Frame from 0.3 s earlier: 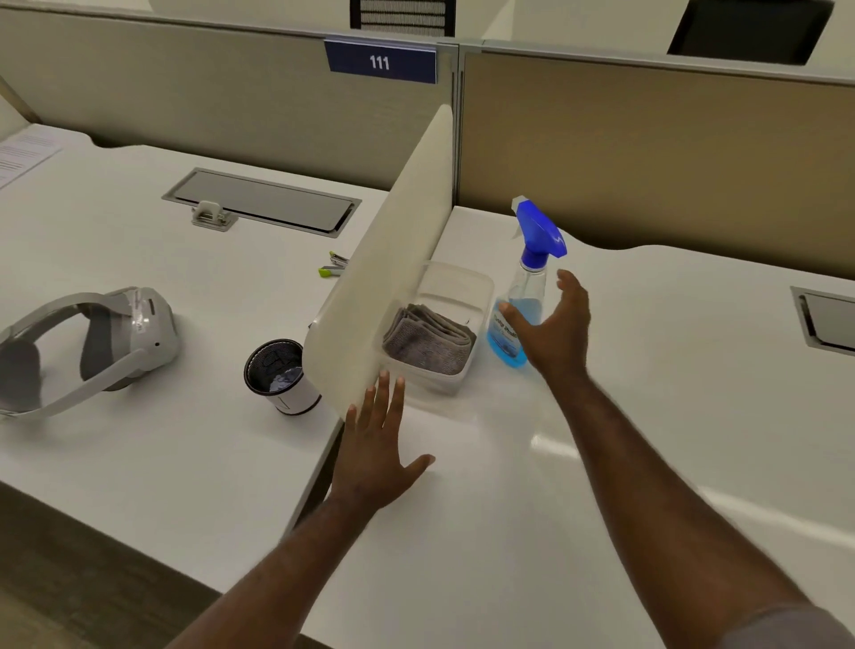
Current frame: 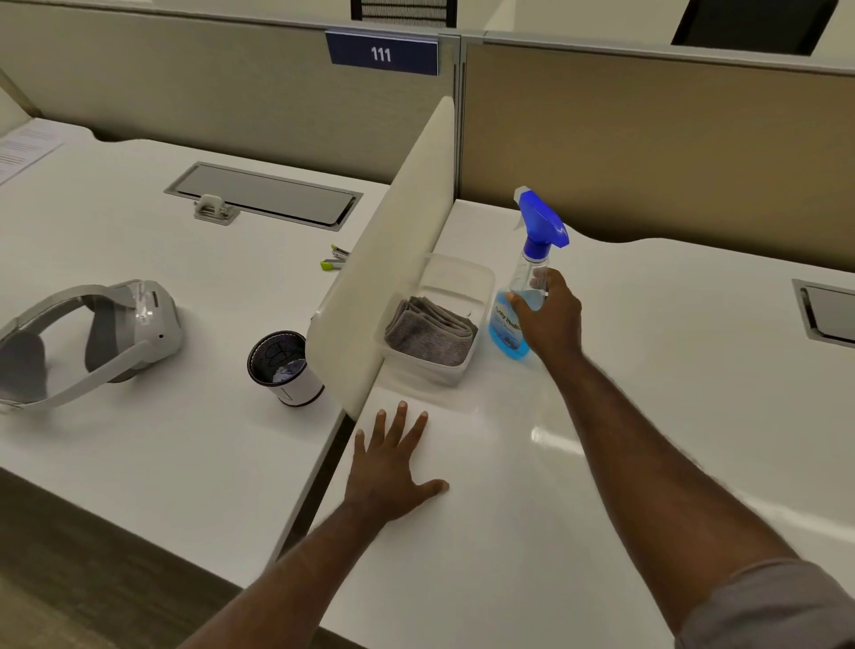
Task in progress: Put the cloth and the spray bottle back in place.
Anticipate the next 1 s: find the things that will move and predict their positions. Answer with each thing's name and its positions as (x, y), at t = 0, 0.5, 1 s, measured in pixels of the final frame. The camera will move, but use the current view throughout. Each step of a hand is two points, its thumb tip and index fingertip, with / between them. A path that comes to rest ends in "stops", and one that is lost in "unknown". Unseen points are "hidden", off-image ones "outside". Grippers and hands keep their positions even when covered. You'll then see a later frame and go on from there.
blue spray bottle: (528, 278) (572, 218) (459, 219)
right hand: (509, 294)/(535, 278) (546, 237)/(575, 220) (449, 238)/(462, 219)

